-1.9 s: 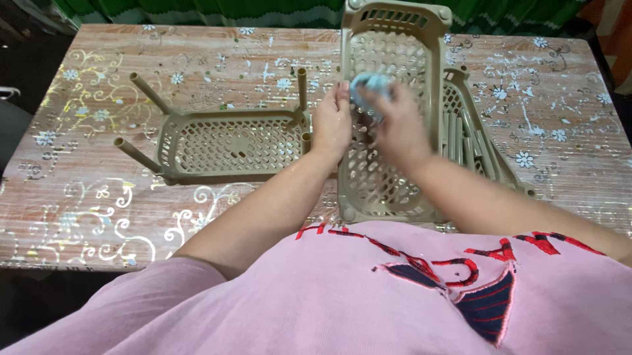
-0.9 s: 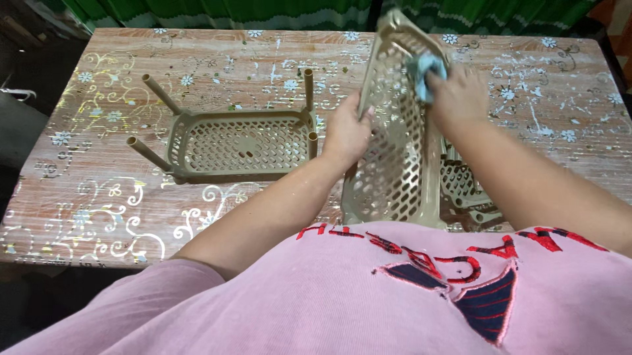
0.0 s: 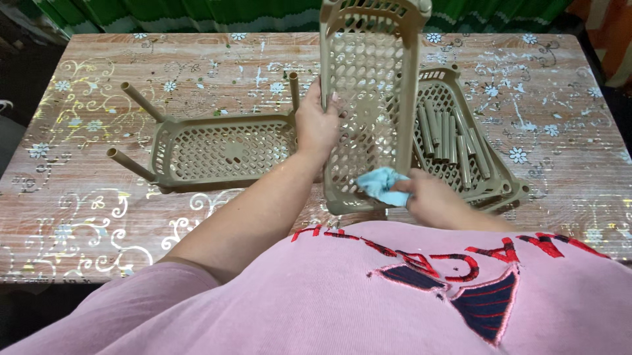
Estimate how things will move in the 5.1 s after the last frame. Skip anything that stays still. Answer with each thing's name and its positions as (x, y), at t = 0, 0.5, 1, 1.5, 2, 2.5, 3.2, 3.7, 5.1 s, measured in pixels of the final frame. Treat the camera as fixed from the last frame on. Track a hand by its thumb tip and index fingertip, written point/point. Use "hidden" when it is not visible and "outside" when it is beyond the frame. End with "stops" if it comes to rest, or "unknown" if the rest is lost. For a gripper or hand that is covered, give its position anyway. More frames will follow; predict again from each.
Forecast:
beige perforated tray with capped corners: (369, 106) (393, 117) (369, 101) (363, 92) (361, 94) (340, 84) (303, 90) (267, 88) (250, 108)
light blue cloth: (383, 185) (391, 89) (376, 159) (392, 153) (371, 183) (436, 151) (400, 168) stops
left hand: (335, 94)/(328, 71) (356, 86)/(351, 76) (327, 81)/(329, 78) (323, 81)/(322, 73) (323, 77)/(319, 68) (296, 78)/(292, 63) (251, 90)/(240, 79) (191, 79)/(199, 76) (97, 138)/(99, 133)
right hand: (408, 197)/(393, 186) (368, 110)/(368, 72) (364, 186)/(343, 178) (397, 151)/(386, 144) (389, 175)/(372, 169) (453, 122)/(454, 117) (386, 111)/(385, 108) (312, 77)/(315, 83) (272, 72)/(276, 64)

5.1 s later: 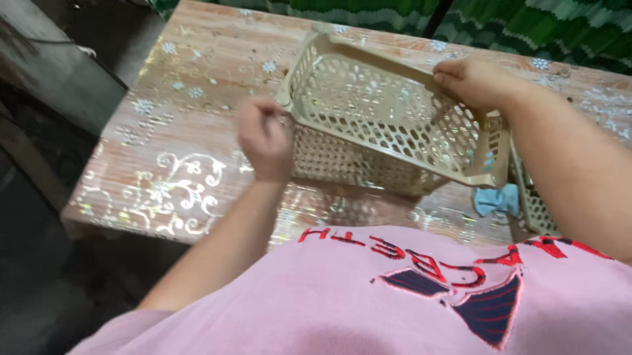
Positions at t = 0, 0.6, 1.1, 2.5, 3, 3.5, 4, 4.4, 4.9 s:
beige perforated tray with capped corners: (393, 110) (371, 119) (372, 117) (374, 112) (361, 109) (364, 112) (363, 115) (358, 119) (366, 123)
left hand: (273, 117)/(278, 113) (257, 58)/(279, 61) (269, 48)/(286, 68) (237, 93)/(268, 109) (247, 108)/(275, 124) (254, 113)/(275, 120) (258, 119)/(264, 108) (260, 122)/(258, 87) (338, 108)/(341, 70)
right hand: (438, 79)/(436, 71) (396, 88)/(397, 82) (394, 87)/(393, 86) (390, 80)/(390, 76) (391, 83)/(391, 77) (391, 84)/(391, 79) (391, 86)/(391, 84) (389, 85)/(389, 79) (406, 73)/(403, 65)

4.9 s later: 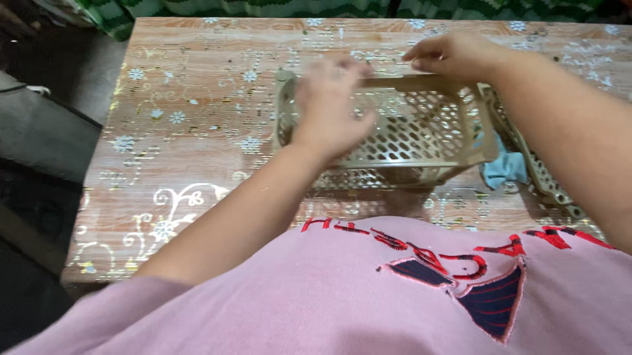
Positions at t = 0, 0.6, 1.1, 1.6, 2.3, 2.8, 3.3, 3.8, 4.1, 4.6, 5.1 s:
beige perforated tray with capped corners: (383, 122) (403, 121) (413, 121) (413, 124) (379, 117) (377, 120) (376, 118) (378, 121) (378, 120) (378, 131) (374, 136)
left hand: (367, 118)/(365, 78) (515, 165)/(549, 139) (514, 166)/(543, 139) (526, 155)/(533, 142) (493, 66)/(475, 59) (494, 69)/(471, 68) (489, 71)/(466, 71) (491, 74)/(470, 73) (492, 76)/(468, 71) (499, 76)/(471, 70) (491, 88)/(472, 77)
right hand: (419, 66)/(412, 58) (480, 169)/(479, 152) (484, 168)/(478, 165) (485, 172)/(477, 163) (464, 87)/(462, 71) (466, 96)/(463, 77) (465, 99)/(463, 82) (468, 98)/(465, 85) (469, 99)/(465, 82) (484, 76)/(453, 85) (465, 92)/(447, 90)

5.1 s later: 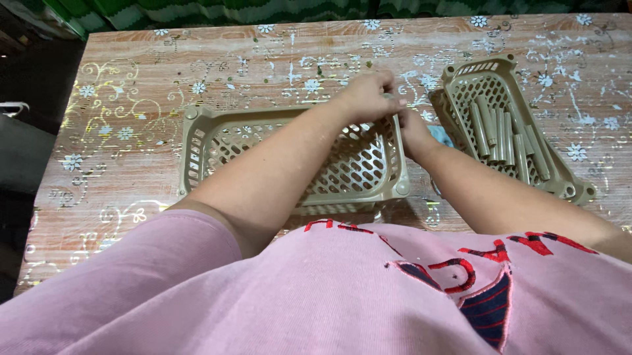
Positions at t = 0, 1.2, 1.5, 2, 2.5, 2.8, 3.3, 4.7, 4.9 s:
beige perforated tray with capped corners: (294, 156) (268, 124) (263, 124) (264, 130) (280, 130) (294, 133) (298, 130) (308, 134) (310, 138)
beige perforated tray with four posts: (331, 207) (331, 207) (331, 207) (331, 207) (331, 207) (331, 207) (265, 185) (297, 179) (298, 186)
left hand: (403, 104)/(388, 94) (373, 187)/(392, 147) (362, 160)/(384, 149) (313, 146)/(311, 100) (166, 164)/(179, 153) (192, 166)/(215, 150) (184, 150)/(214, 142) (233, 89)/(222, 66) (236, 87)/(231, 82)
right hand: (386, 108)/(374, 105) (373, 178)/(368, 156) (364, 163)/(363, 156) (383, 162)/(378, 143) (206, 183)/(192, 147) (207, 185)/(176, 161) (207, 173)/(184, 134) (192, 68)/(224, 74) (193, 59)/(224, 66)

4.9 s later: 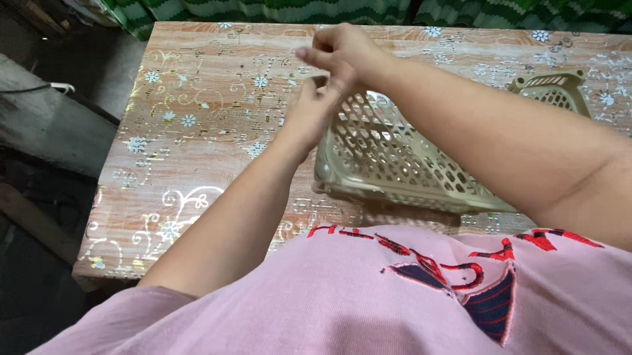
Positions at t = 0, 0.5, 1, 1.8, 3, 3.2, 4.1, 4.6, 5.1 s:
beige perforated tray with capped corners: (415, 148) (407, 142) (394, 128) (456, 62) (441, 96) stops
beige perforated tray with four posts: (390, 195) (378, 192) (373, 188) stops
beige perforated tray with corner holes: (553, 97) (553, 97) (553, 97) (553, 97) (538, 155) (545, 147) (390, 48) (397, 53) (423, 44)
bunch of beige plastic tubes: (573, 155) (573, 155) (573, 155) (573, 155) (573, 155) (573, 155) (406, 58) (424, 64) (440, 72)
left hand: (336, 88)/(321, 81) (313, 85)/(305, 78) (297, 63)/(292, 60) (350, 47)/(345, 47) (506, 130)/(494, 138) (514, 122)/(502, 134) (373, 71)/(375, 67) (386, 59)/(382, 58) (401, 53)/(378, 38)
right hand: (297, 55)/(323, 65) (512, 84)/(504, 64) (494, 99)/(480, 104) (621, 70)/(586, 73) (566, 160)/(595, 161) (585, 155)/(592, 161) (393, 89)/(412, 27) (406, 84)/(402, 50) (418, 86)/(418, 44)

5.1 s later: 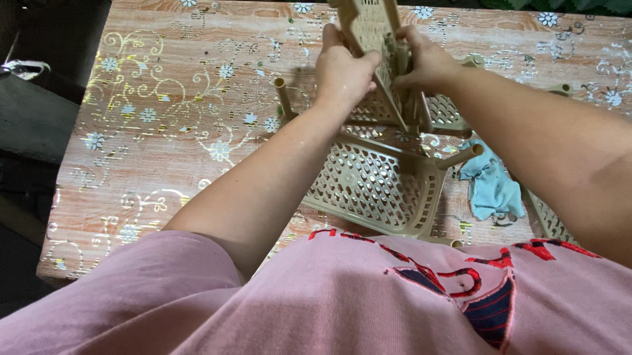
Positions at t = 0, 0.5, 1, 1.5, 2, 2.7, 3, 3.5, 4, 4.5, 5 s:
light blue cloth: (492, 184) (492, 184) (492, 184) (492, 184) (492, 184) (481, 183) (533, 184) (324, 170) (300, 181) (339, 153) (329, 106)
beige perforated tray with corner holes: (377, 54) (348, 58) (336, 50) (329, 60) (305, 79) (365, 143) (358, 165) (354, 198) (347, 200) (344, 186) (341, 192)
bunch of beige plastic tubes: (407, 79) (407, 87) (436, 94) (436, 106) (440, 145) stops
left hand: (373, 54)/(348, 38) (335, 39)/(314, 26) (318, 27)/(296, 10) (312, 50)/(291, 33) (252, 59)/(239, 47) (300, 129)/(309, 125) (305, 147)/(313, 144) (327, 170)/(335, 154) (314, 170)/(325, 150) (312, 158)/(321, 148) (319, 156)/(316, 132)
right hand: (400, 85)/(401, 39) (413, 75)/(422, 43) (448, 70)/(455, 71) (386, 73)/(396, 64) (410, 82)/(407, 87) (487, 196)/(489, 181) (549, 111)/(543, 108) (310, 140)/(305, 125) (325, 162)/(310, 154) (340, 105)/(342, 91) (361, 98)/(346, 85)

